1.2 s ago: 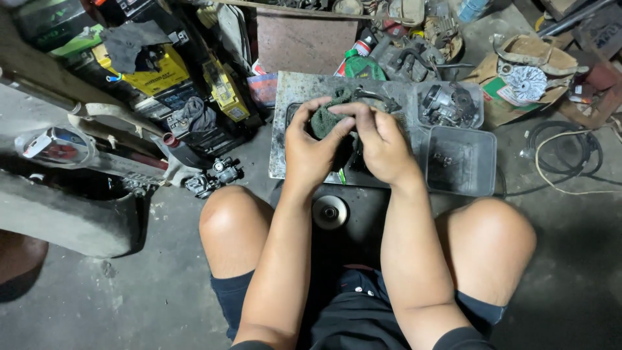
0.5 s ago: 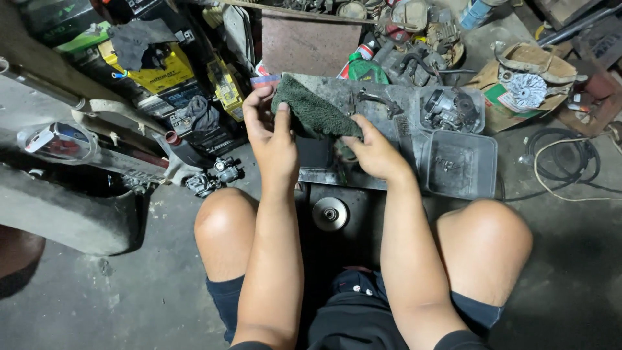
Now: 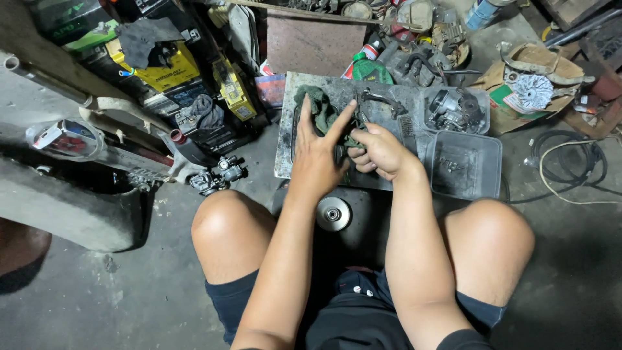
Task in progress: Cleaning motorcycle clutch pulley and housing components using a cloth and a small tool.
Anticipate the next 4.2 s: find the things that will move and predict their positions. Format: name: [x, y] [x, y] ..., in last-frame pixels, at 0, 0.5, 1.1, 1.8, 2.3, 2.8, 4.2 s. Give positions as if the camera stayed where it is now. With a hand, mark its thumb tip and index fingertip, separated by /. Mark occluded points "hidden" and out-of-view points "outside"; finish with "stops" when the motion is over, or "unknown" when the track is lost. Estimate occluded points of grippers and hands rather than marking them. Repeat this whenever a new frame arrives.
dark green cloth: [328, 117] [348, 125] [335, 111] [313, 118] [305, 140] [299, 146] [330, 119]
left hand: [347, 159]/[353, 101] [337, 121]/[335, 115] [324, 105]/[328, 94] [317, 142]/[316, 142] [316, 135]/[311, 133] [312, 104]/[304, 127] [321, 107]/[323, 98]
right hand: [351, 130]/[346, 135] [338, 142]/[347, 139] [337, 118]/[335, 113] [318, 112]/[321, 122] [325, 144]/[313, 109] [312, 140]/[319, 120] [315, 148]/[328, 146]

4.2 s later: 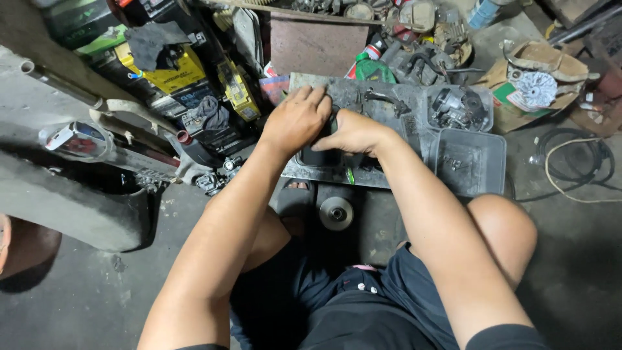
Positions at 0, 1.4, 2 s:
dark green cloth: [331, 121] [309, 126] [319, 121]
left hand: [323, 109]/[325, 100] [334, 137]/[315, 140] [310, 137]/[306, 118]
right hand: [317, 148]/[330, 147] [316, 105]/[312, 99] [327, 137]/[319, 115]

